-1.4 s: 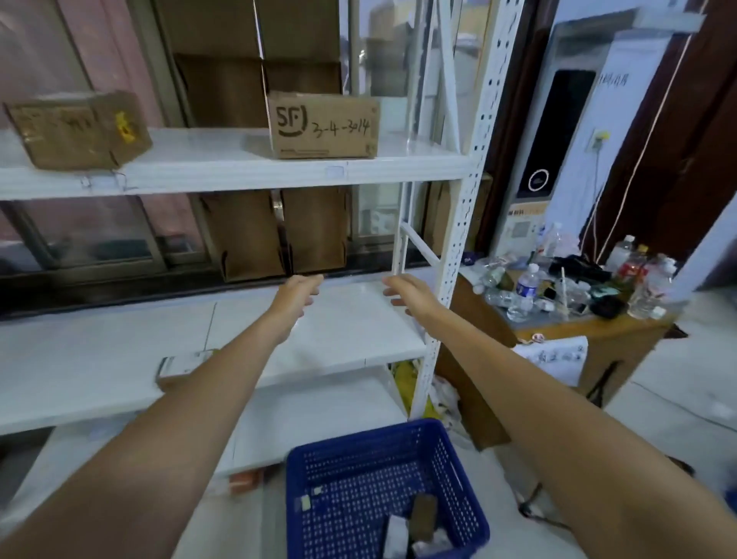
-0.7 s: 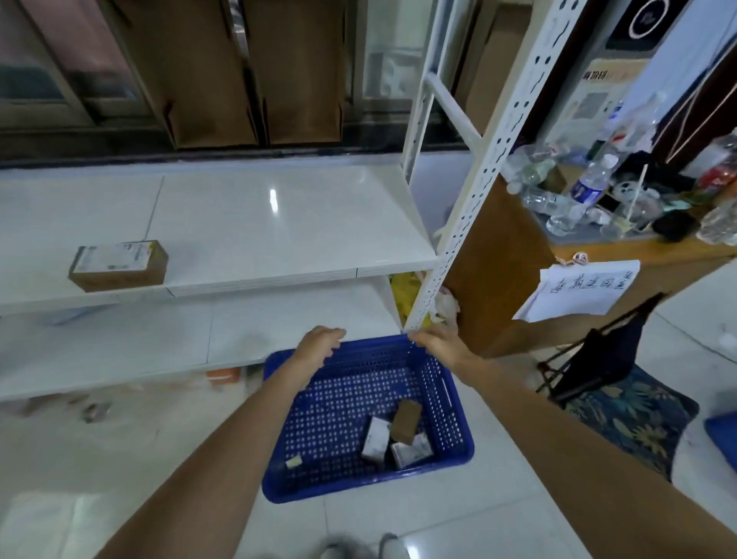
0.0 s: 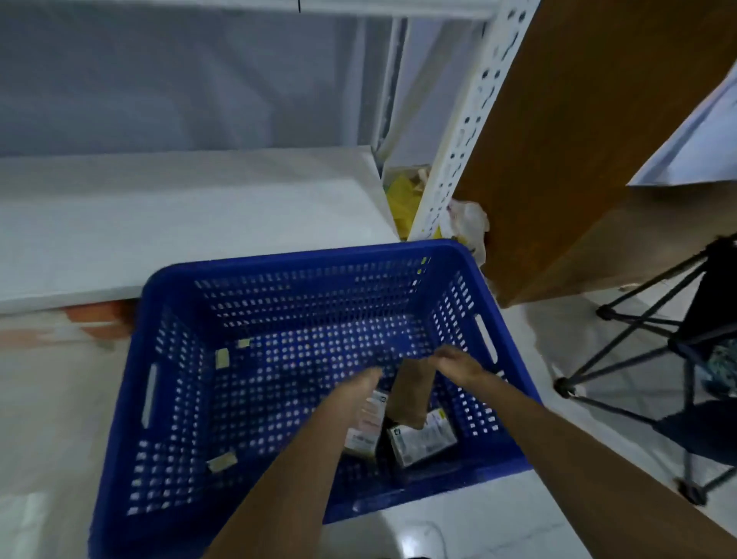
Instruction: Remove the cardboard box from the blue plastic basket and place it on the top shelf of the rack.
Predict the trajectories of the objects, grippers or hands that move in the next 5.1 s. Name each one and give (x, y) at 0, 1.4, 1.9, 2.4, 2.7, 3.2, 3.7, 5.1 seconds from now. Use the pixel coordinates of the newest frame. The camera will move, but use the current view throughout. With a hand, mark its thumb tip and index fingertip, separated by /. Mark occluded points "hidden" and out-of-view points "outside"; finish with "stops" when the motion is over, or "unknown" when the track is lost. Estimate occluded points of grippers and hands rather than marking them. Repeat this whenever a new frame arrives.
brown cardboard box marked 2-3-8160: (411, 392) (401, 366) (391, 277) hidden hidden hidden hidden hidden
left hand: (386, 372)/(378, 393) (378, 355)/(376, 359) (344, 264)/(345, 263) unknown
right hand: (421, 359)/(428, 363) (410, 340)/(426, 341) (417, 253)/(413, 263) unknown

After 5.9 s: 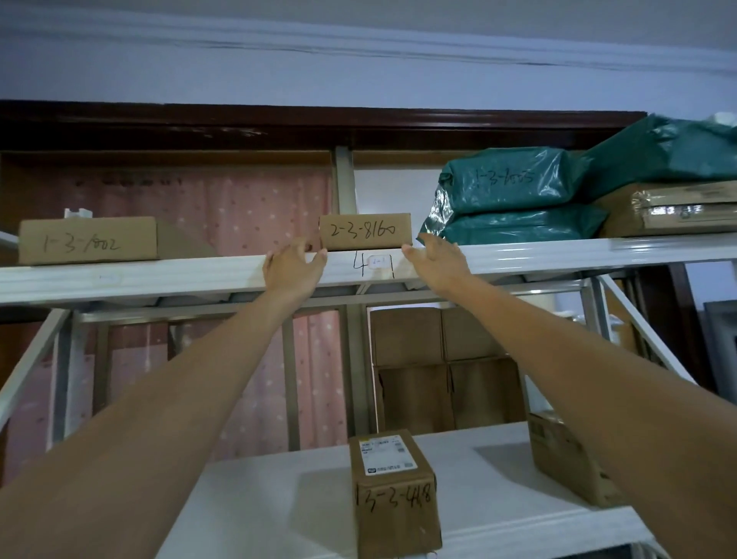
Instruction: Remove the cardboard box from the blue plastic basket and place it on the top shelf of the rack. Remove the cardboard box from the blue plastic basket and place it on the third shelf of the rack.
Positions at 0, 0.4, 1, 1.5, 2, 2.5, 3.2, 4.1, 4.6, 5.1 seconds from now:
left hand: (321, 247)/(312, 238) (366, 330)/(351, 308) outside outside outside unknown
right hand: (405, 246)/(420, 237) (447, 323)/(466, 289) outside outside outside unknown

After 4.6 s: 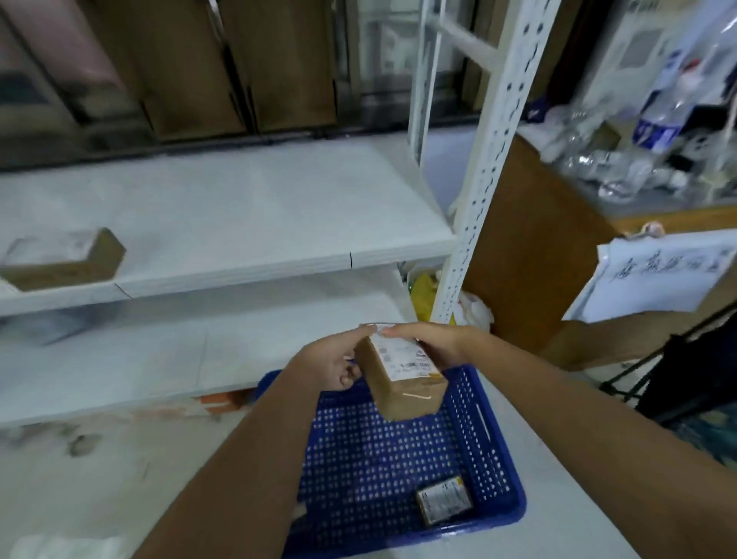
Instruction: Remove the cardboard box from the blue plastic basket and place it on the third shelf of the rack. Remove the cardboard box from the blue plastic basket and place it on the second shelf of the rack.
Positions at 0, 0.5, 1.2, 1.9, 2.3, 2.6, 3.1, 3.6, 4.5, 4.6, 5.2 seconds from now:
small labelled cardboard box marked 4-2-2009: (400, 372) outside hidden hidden hidden hidden outside outside outside stops
right hand: (378, 335)/(382, 349) outside unknown

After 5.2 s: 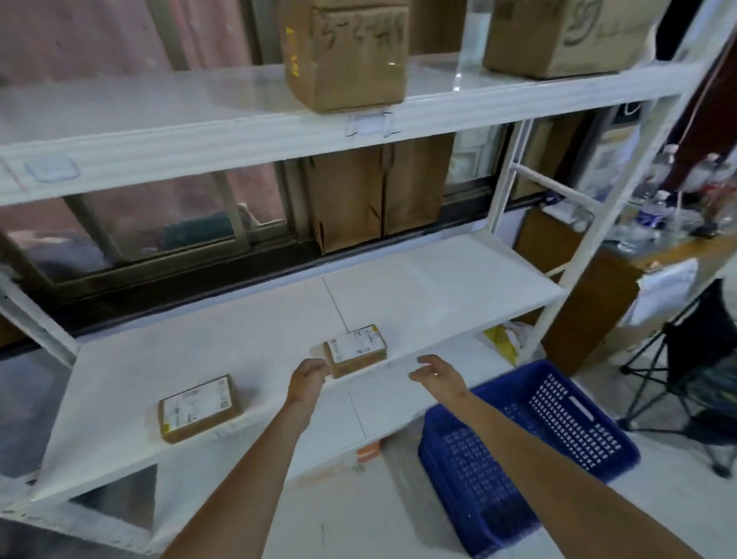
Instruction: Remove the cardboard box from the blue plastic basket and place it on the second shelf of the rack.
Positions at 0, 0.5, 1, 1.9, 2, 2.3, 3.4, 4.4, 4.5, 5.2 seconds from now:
small labelled cardboard box marked 3-2-3187: hidden (567, 475) (567, 475) (567, 475) (567, 475) (567, 475) (558, 466) (545, 407) (556, 397) (713, 226)
left hand: (328, 369)/(328, 365) (543, 392)/(539, 388) (607, 356)/(611, 356) (604, 414)/(603, 415) (591, 429)/(590, 432) (560, 456)/(562, 462) (548, 460)/(541, 463) (539, 417)/(536, 417) (550, 404)/(547, 405) (711, 202)/(679, 220)
right hand: (409, 375)/(414, 364) (622, 393)/(617, 380) (658, 367)/(653, 360) (632, 399)/(623, 395) (616, 414)/(613, 415) (579, 441)/(585, 446) (558, 453)/(557, 448) (550, 395)/(545, 389) (560, 382)/(556, 376) (706, 193)/(687, 203)

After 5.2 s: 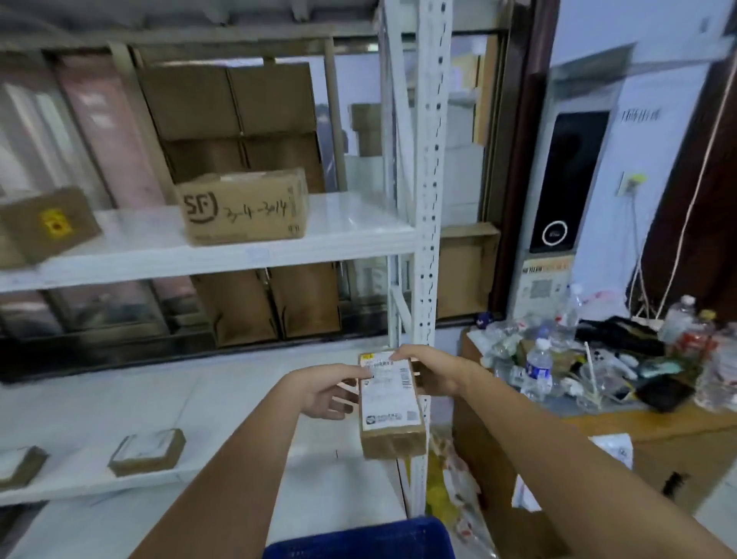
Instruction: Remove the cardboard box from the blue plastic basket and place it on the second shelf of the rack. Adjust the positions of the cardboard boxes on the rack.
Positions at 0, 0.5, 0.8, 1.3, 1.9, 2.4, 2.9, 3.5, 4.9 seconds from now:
small labelled cardboard box marked 3-2-3187: (390, 403) (353, 333) (292, 339) (79, 360) outside outside outside outside outside
left hand: (375, 375)/(364, 387) (327, 315)/(321, 326) (264, 325)/(258, 348) (14, 344)/(29, 367) outside outside outside outside outside
right hand: (387, 363)/(386, 368) (375, 322)/(363, 329) (325, 315)/(319, 331) (126, 320)/(136, 339) outside outside outside outside outside

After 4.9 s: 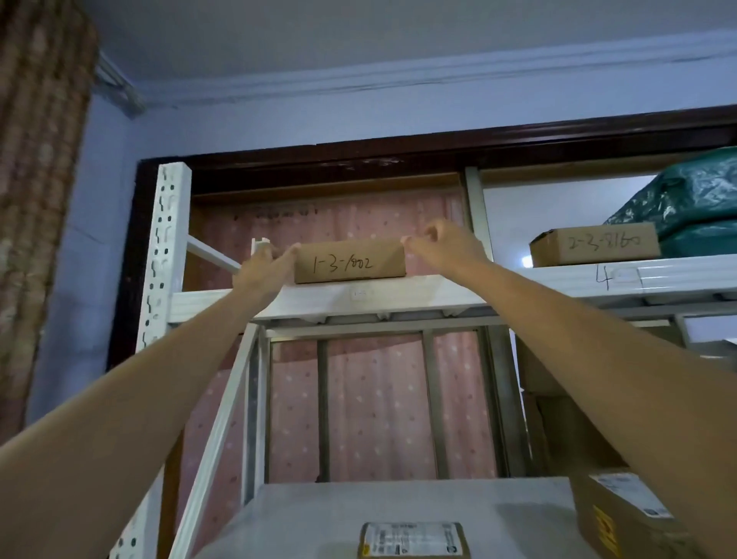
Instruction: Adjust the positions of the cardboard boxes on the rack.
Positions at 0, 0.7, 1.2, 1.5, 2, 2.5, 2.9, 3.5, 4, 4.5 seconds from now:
brown cardboard box marked 2-3-8160: (595, 246) (595, 246) (595, 246) (595, 246) (595, 246) (585, 243) (576, 246) (573, 246) (573, 246) hidden
small labelled cardboard box marked 3-2-3187: (413, 542) (413, 542) (413, 542) (413, 542) (413, 542) (413, 542) (413, 542) (413, 542) (406, 558) (408, 550)
left hand: (300, 245)/(286, 263) (303, 266)/(291, 287) (305, 267)/(291, 288) (299, 247)/(288, 260) (537, 227)/(516, 240) (556, 240)/(536, 272) (555, 248)/(531, 269) (502, 308)/(489, 310) (361, 549)/(344, 558) outside
right hand: (399, 241)/(421, 242) (394, 262)/(424, 269) (395, 263)/(423, 268) (412, 252)/(429, 255) (616, 195)/(626, 189) (645, 238)/(663, 260) (633, 243)/(675, 263) (628, 291)/(647, 272) outside/(467, 540) outside

